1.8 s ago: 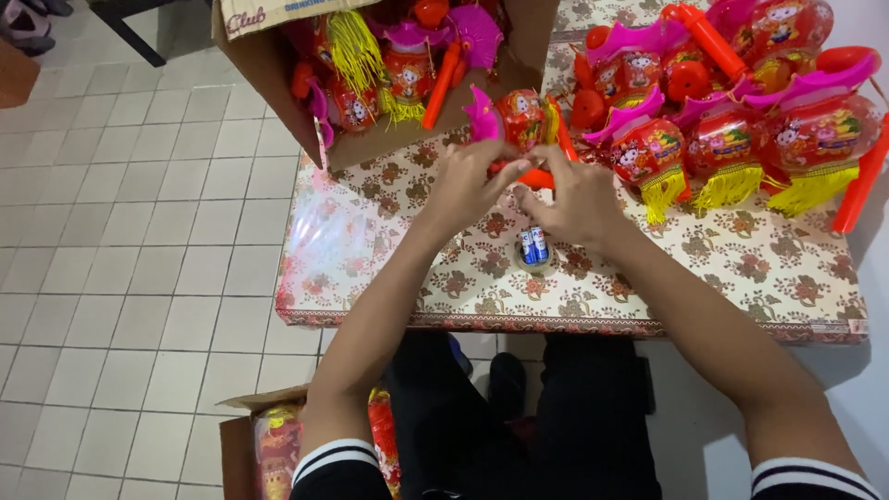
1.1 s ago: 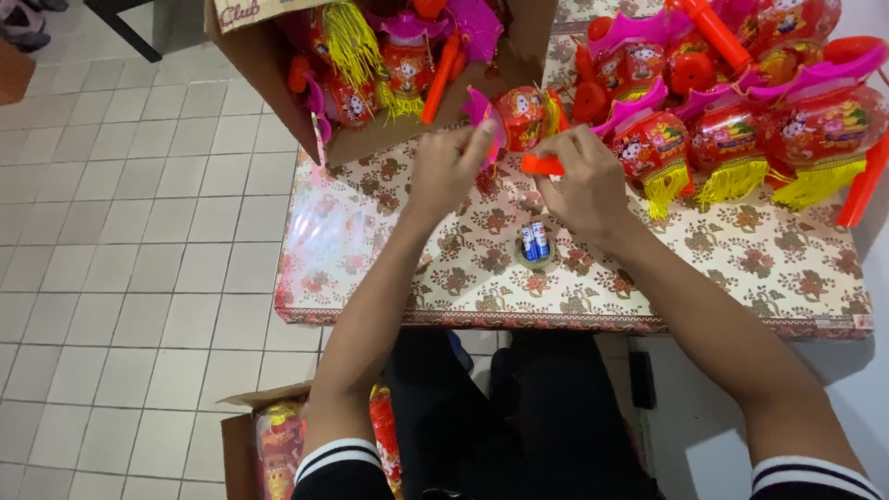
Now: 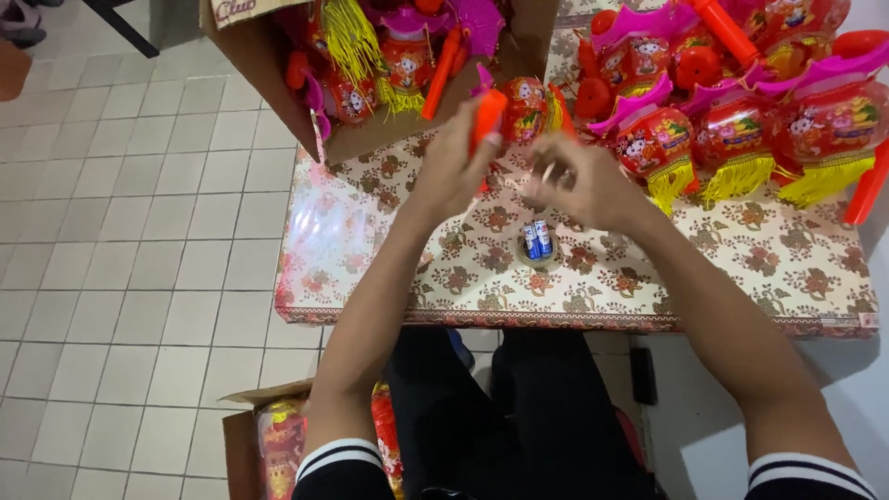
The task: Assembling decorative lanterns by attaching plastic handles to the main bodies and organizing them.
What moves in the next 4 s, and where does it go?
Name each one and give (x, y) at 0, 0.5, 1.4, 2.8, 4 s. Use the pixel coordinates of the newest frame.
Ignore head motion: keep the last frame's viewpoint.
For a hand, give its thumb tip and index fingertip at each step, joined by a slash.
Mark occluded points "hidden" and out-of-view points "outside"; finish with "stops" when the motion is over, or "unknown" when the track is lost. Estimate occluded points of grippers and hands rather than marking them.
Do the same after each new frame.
orange tube lantern handle: (486, 122) (497, 140) (509, 155) (515, 174) (439, 151)
blue and white battery: (531, 242) (533, 239) (550, 158) (553, 162) hidden
blue and white battery: (543, 239) (546, 237) (547, 143) hidden hidden
left hand: (498, 140)/(496, 106) (509, 144)/(505, 137) (533, 163)/(531, 148) (540, 181)/(547, 161) (453, 163)/(464, 162)
right hand: (526, 193)/(526, 163) (526, 236)/(531, 225) (557, 145)/(569, 132) (557, 163)/(580, 159) (482, 199)/(478, 187)

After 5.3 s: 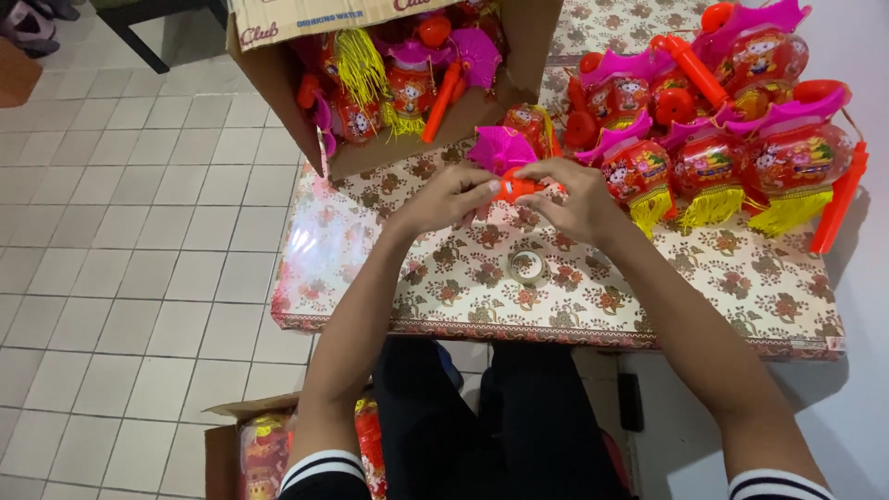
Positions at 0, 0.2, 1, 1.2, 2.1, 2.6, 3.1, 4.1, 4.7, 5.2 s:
small orange handle cap: (525, 186) (524, 193) (523, 187) (525, 183) (527, 185) (523, 188) (528, 179) (535, 180) stops
left hand: (493, 186)/(507, 190) (495, 195)/(510, 205) (505, 203)/(507, 193) (509, 202)/(511, 192) (502, 190)/(503, 193) (505, 205)/(508, 190) (510, 208)/(510, 187) (506, 209)/(509, 187) (515, 205)/(514, 178) (517, 192)/(516, 172)
right hand: (514, 200)/(513, 177) (514, 208)/(511, 191) (513, 198)/(512, 180) (514, 198)/(515, 179) (510, 198)/(511, 179) (510, 201)/(510, 183) (514, 189)/(518, 172) (520, 186)/(527, 177) (523, 182)/(531, 171) (530, 173)/(538, 170)

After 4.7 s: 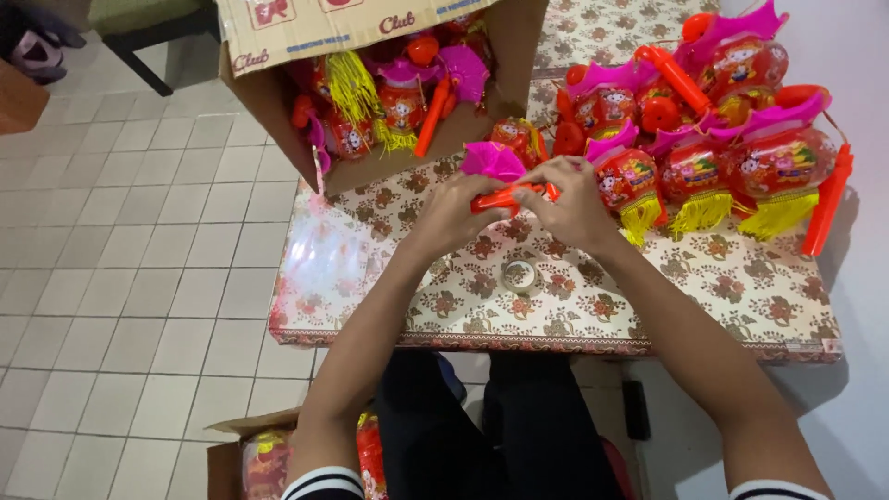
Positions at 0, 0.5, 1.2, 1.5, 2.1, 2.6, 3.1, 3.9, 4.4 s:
red lantern with pink top and yellow tassel: (510, 147) (510, 147) (497, 190) (502, 194) (546, 165) (549, 166) (535, 166) (502, 150) (511, 152)
orange tube lantern handle: (500, 199) (503, 197) (453, 164) (443, 150) (447, 161) (436, 159) (431, 155) (428, 196) (462, 214)
small orange handle cap: (535, 190) (531, 189) (457, 152) (436, 118) (460, 118) (446, 119) (441, 115) (451, 188) (483, 214)
left hand: (508, 218)/(507, 192) (510, 206)/(508, 186) (459, 174)/(477, 149) (444, 155)/(445, 109) (440, 149)/(452, 129) (433, 145)/(456, 146) (433, 148)/(445, 139) (437, 213)/(436, 192) (468, 226)/(472, 217)
right hand: (515, 196)/(523, 185) (521, 186)/(530, 183) (494, 227)/(518, 140) (493, 238)/(507, 162) (579, 152)/(552, 148) (587, 152)/(552, 143) (562, 156)/(563, 134) (495, 178)/(507, 114) (500, 217)/(497, 194)

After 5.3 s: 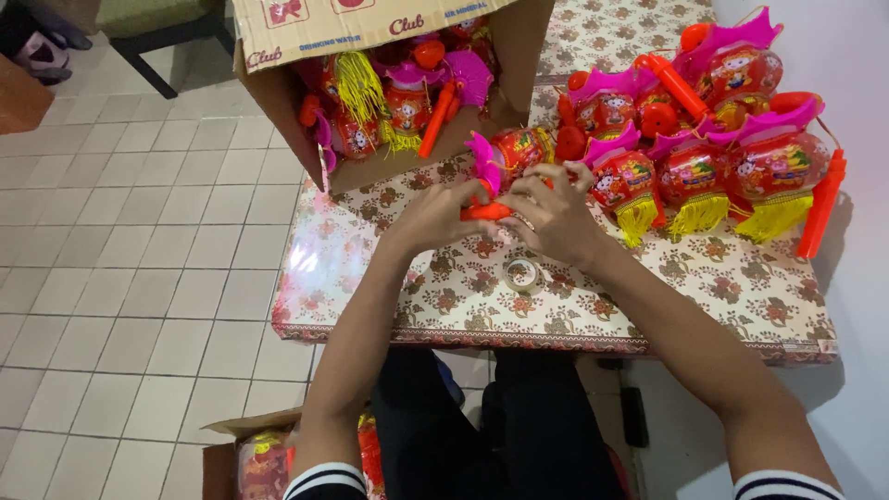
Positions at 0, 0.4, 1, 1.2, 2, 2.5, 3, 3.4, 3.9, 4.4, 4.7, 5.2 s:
orange tube lantern handle: (478, 212) (487, 207) (491, 208) (490, 209) (487, 214) (486, 225) (485, 220) (449, 237) (460, 234) (474, 214) (441, 189) (458, 176)
small orange handle cap: (501, 211) (504, 206) (505, 205) (505, 208) (510, 211) (505, 218) (505, 218) (496, 216) (487, 244) stops
blue and white battery: hidden hidden hidden hidden hidden hidden hidden hidden hidden (503, 204) (514, 254) (515, 272)
left hand: (495, 238)/(485, 211) (492, 214)/(492, 204) (485, 207)/(491, 208) (486, 215)/(492, 208) (502, 231)/(498, 210) (489, 208)/(494, 225) (496, 227)/(495, 224) (476, 213)/(478, 235) (484, 224)/(485, 232) (479, 214)/(486, 212) (442, 162)/(469, 173) (459, 179)/(470, 181)
right hand: (500, 216)/(508, 200) (505, 212)/(504, 197) (502, 209)/(509, 196) (501, 214)/(504, 200) (507, 210)/(513, 207) (503, 216)/(515, 213) (498, 221)/(506, 212) (500, 223)/(504, 219) (488, 233)/(493, 216) (524, 200)/(525, 196) (520, 244)/(520, 237) (524, 265)/(525, 259)

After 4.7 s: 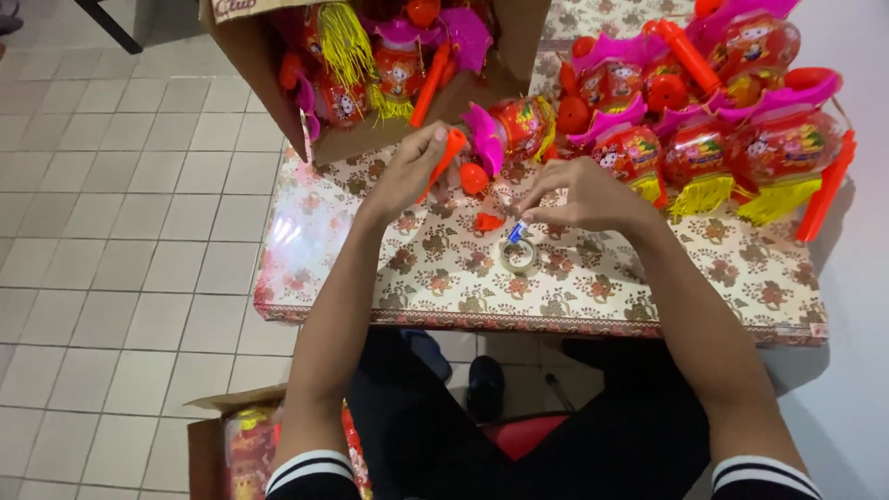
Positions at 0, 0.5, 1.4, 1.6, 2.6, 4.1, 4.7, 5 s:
orange tube lantern handle: (440, 161) (459, 147) (478, 150) (452, 140) (493, 180) stops
small orange handle cap: (488, 222) (488, 222) (488, 222) (488, 222) hidden (525, 176) (521, 183) (518, 181)
blue and white battery: (517, 232) (516, 251) stops
blue and white battery: hidden hidden (522, 156) (539, 184) (530, 247) stops
left hand: (442, 130)/(470, 143) (461, 150)/(471, 153) (484, 156)/(490, 145) (470, 149)/(458, 135) (506, 203)/(498, 199) (495, 186)/(507, 172) (493, 192)/(505, 179) (491, 192)/(503, 183)
right hand: (523, 221)/(523, 214) (525, 243)/(526, 238) (529, 168)/(519, 151) (550, 191)/(535, 181) (527, 219)/(527, 203) (525, 186)/(529, 170) (520, 192)/(520, 177) (518, 195)/(515, 186)

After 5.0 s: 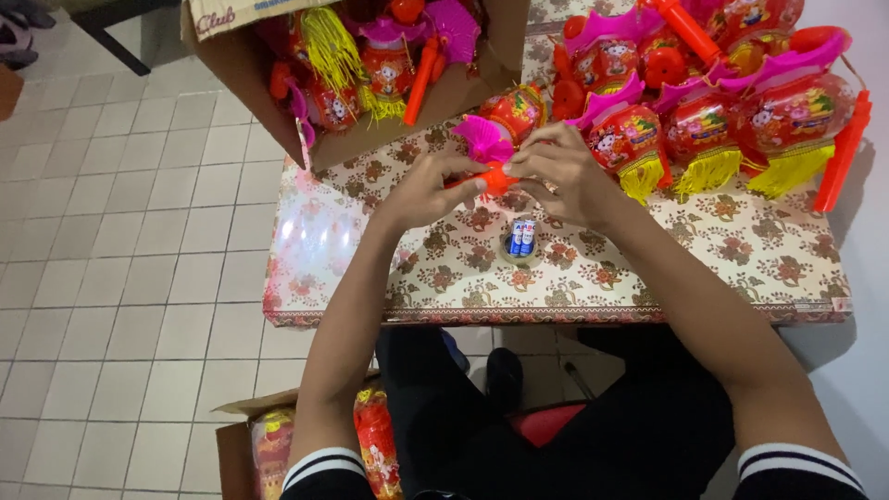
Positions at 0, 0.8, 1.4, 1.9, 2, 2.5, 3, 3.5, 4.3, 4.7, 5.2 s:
red lantern with pink top and yellow tassel: (507, 118) (507, 118) (507, 118) (507, 118) (507, 118) (507, 118) (507, 118) (507, 118) (507, 118) (507, 118) (507, 160)
orange tube lantern handle: (481, 178) (481, 180) (474, 181) (493, 175) (491, 175) (488, 171) (484, 170) (488, 166) (489, 168) (490, 165) (452, 126)
small orange handle cap: (511, 172) (515, 174) (510, 177) (521, 167) (519, 166) (525, 164) (525, 158) (527, 157) (525, 160) (528, 155) (480, 119)
left hand: (484, 185)/(496, 175) (489, 188)/(502, 176) (488, 189)/(497, 171) (492, 183)/(500, 170) (493, 183)/(498, 169) (492, 181)/(497, 167) (490, 178)/(489, 161) (493, 178)/(490, 155) (493, 186)/(481, 162) (489, 179)/(487, 165) (443, 138)/(449, 125)
right hand: (512, 186)/(508, 177) (508, 185)/(511, 165) (504, 185)/(506, 170) (512, 170)/(520, 162) (512, 170)/(518, 159) (511, 175)/(514, 153) (514, 165)/(516, 150) (518, 163)/(521, 146) (514, 162)/(521, 149) (514, 160)/(516, 144) (567, 126)/(546, 116)

